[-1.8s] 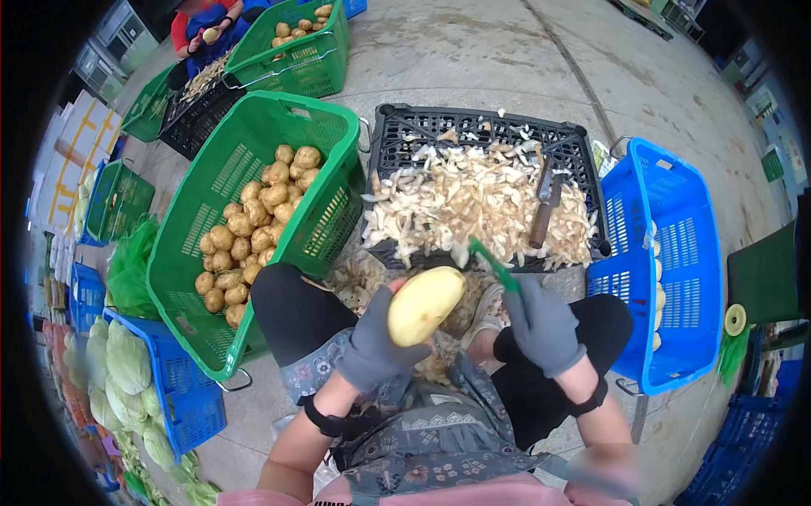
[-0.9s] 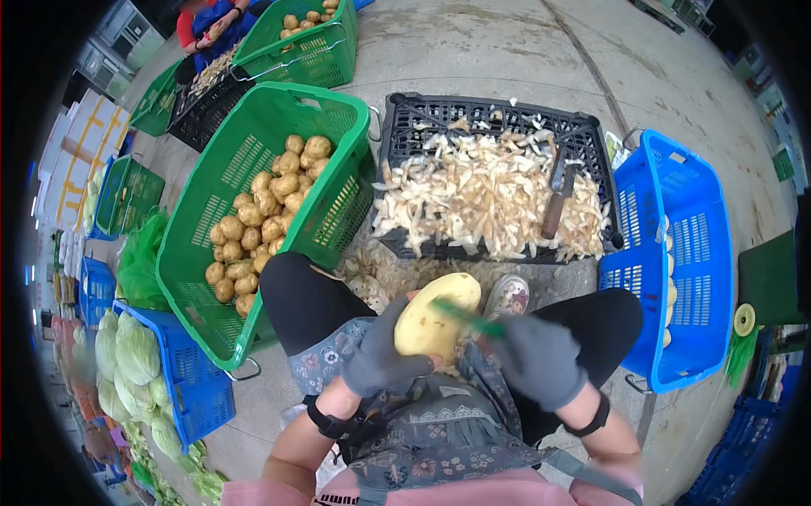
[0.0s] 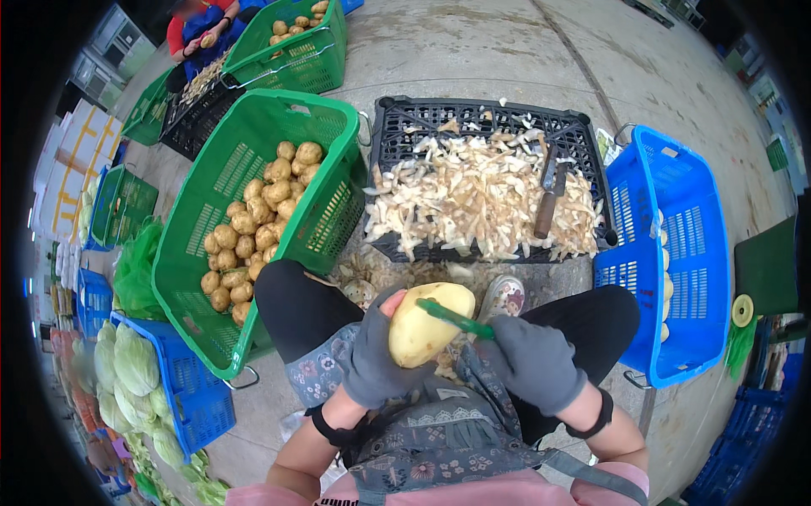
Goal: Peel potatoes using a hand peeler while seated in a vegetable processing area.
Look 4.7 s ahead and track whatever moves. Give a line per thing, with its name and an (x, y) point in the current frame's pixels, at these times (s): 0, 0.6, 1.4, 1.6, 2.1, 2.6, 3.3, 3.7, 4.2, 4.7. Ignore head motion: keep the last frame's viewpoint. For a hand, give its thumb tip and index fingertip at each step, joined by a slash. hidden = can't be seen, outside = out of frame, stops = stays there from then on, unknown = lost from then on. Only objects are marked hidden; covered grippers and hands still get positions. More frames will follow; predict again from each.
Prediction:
large peeled potato: (430, 324) (409, 288) (443, 290) (434, 283) (430, 264) (439, 253) (439, 261) (436, 279) (448, 267) (425, 291)
green hand peeler: (456, 319) (497, 285) (487, 228) (481, 187) (443, 219) (451, 151) (440, 177) (432, 260) (469, 183) (473, 214)
left hand: (427, 347)/(402, 292) (413, 324)/(419, 280) (441, 326)/(444, 258) (434, 334)/(434, 247) (450, 311)/(410, 236) (466, 291)/(422, 232) (452, 300)/(415, 234) (442, 322)/(465, 269) (459, 310)/(438, 243) (389, 269)/(426, 270)
right hand: (484, 346)/(498, 333) (480, 338)/(486, 295) (458, 290)/(471, 247) (461, 244)/(463, 229) (486, 267)/(495, 259) (488, 194)/(493, 188) (512, 231)/(509, 214) (502, 282)/(495, 262) (508, 198)/(513, 182) (544, 205)/(561, 203)

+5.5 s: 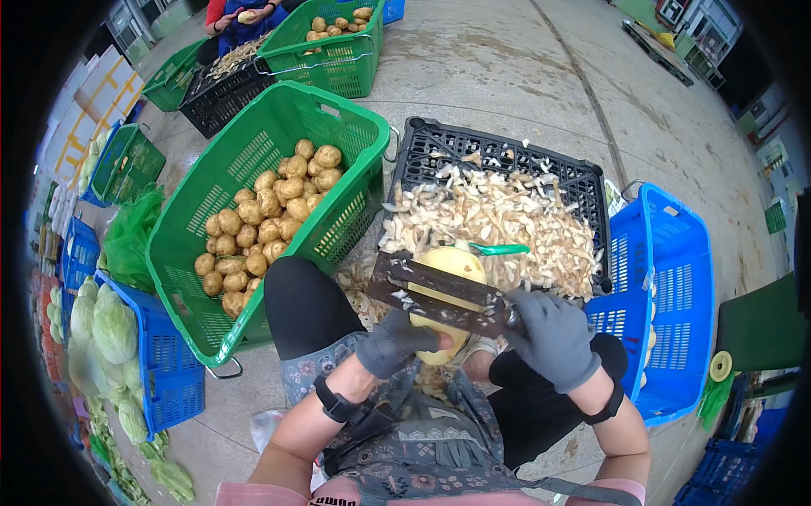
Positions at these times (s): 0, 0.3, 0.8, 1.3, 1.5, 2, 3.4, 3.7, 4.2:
large peeled potato: (445, 304) (443, 311) (445, 304) (440, 301) (442, 309) (446, 303) (442, 325) (440, 310) (441, 315)
slotted knife with wooden handle: (464, 301) (467, 277) (520, 241) (509, 251) (470, 295) (529, 247) (512, 252) (501, 269) (494, 259)
left hand: (446, 347)/(453, 304) (452, 341)/(461, 288) (455, 348)/(457, 283) (446, 340)/(448, 289) (447, 344)/(450, 292) (457, 346)/(441, 277) (451, 374)/(448, 296) (449, 345)/(422, 272) (449, 343)/(421, 277)
right hand: (508, 331)/(516, 299) (509, 317)/(520, 289) (548, 288)/(556, 272) (541, 289)/(547, 272) (511, 316)/(516, 296) (541, 292)/(551, 277) (507, 317)/(520, 302) (511, 331)/(520, 310) (497, 315)/(488, 325)

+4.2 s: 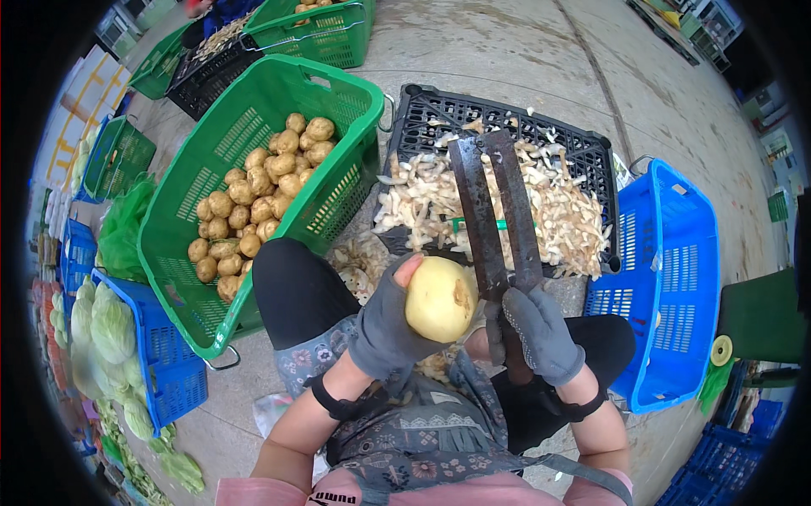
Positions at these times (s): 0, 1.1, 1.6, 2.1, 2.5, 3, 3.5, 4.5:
large peeled potato: (441, 299) (429, 304) (433, 313) (428, 301) (430, 299) (430, 303) (429, 306) (424, 307)
slotted knife with wooden handle: (503, 243) (471, 245) (467, 247) (483, 252) (489, 252) (490, 254) (488, 258) (503, 236)
left hand: (450, 328)/(418, 259) (435, 328)/(408, 268) (448, 361)/(434, 270) (450, 337)/(412, 259) (453, 330)/(414, 256) (449, 333)/(414, 261) (447, 341)/(413, 268) (416, 297)/(422, 275)
right hand: (503, 300)/(493, 310) (476, 308)/(473, 325) (478, 312)/(468, 334) (482, 316)/(473, 336) (478, 323)/(467, 335) (484, 320)/(473, 345) (472, 339)/(460, 334) (487, 316)/(483, 308)

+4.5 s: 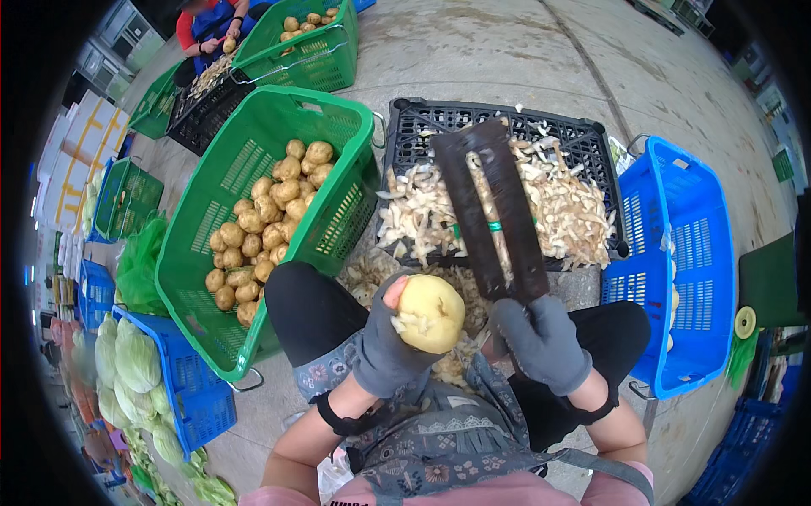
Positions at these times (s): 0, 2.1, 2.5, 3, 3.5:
slotted knife with wooden handle: (498, 235) (523, 248) (484, 255) (461, 258) (549, 172)
left hand: (420, 305)/(425, 283) (431, 316)/(418, 284) (413, 290)/(421, 278) (456, 325)/(421, 281) (459, 340)/(399, 276)
right hand: (489, 316)/(487, 309) (501, 335)/(502, 315) (473, 357)/(464, 334) (466, 330)/(481, 304) (548, 221)/(563, 218)

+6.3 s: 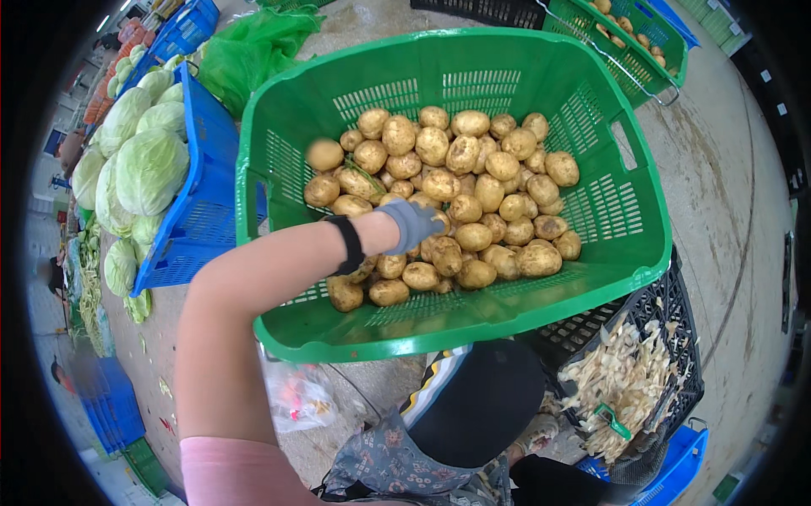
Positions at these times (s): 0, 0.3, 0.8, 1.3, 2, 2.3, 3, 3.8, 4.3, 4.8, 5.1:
green hand peeler: (613, 423) (613, 423) (613, 423) (613, 423) (613, 423) (613, 423) (612, 407) (617, 390) (606, 407) (588, 405) (599, 414)
large brown-skinned potato: (502, 261) (502, 261) (507, 268) (510, 268) (644, 395) (598, 472) (584, 419) (597, 391) (589, 397) (585, 397) (589, 403)
left hand: (404, 240)/(436, 228) (433, 271)/(462, 256) (492, 268)/(509, 245) (498, 283)/(513, 251) (644, 405)/(650, 355) (620, 440)/(607, 444) (592, 396)/(595, 394) (572, 411)/(601, 362) (573, 419)/(589, 373) (561, 412)/(586, 370) (562, 417)/(596, 379)
right hand: (650, 445)/(648, 423) (652, 436)/(646, 416) (641, 427)/(633, 408) (641, 422)/(630, 403) (636, 428)/(635, 384) (622, 477)/(629, 445) (608, 421)/(616, 413) (601, 403)/(600, 389) (589, 426)/(584, 417) (577, 424)/(578, 419) (587, 430)/(585, 427)

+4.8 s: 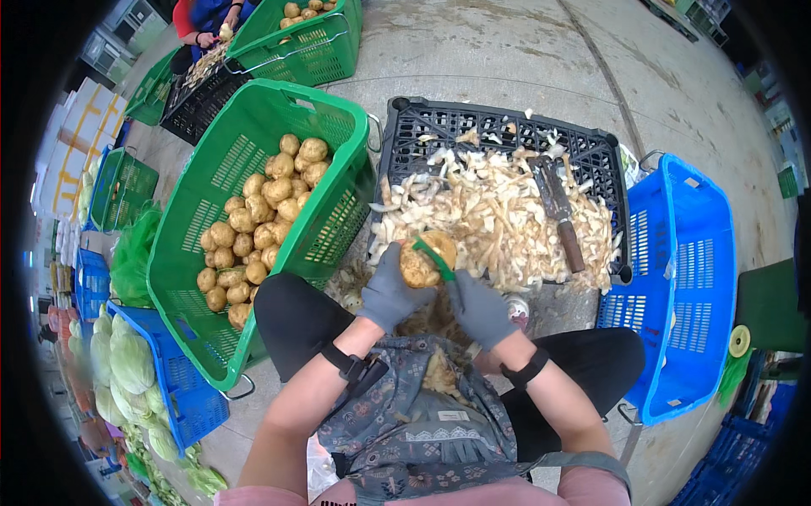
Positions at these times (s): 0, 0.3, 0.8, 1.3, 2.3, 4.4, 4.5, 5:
green hand peeler: (438, 262) (447, 259) (450, 257) (447, 259) (460, 259) (448, 262) stops
left hand: (431, 288)/(402, 242) (434, 291)/(413, 240) (440, 289)/(414, 253) (438, 289)/(404, 254) (433, 299)/(417, 257) (433, 296)/(406, 253) stops

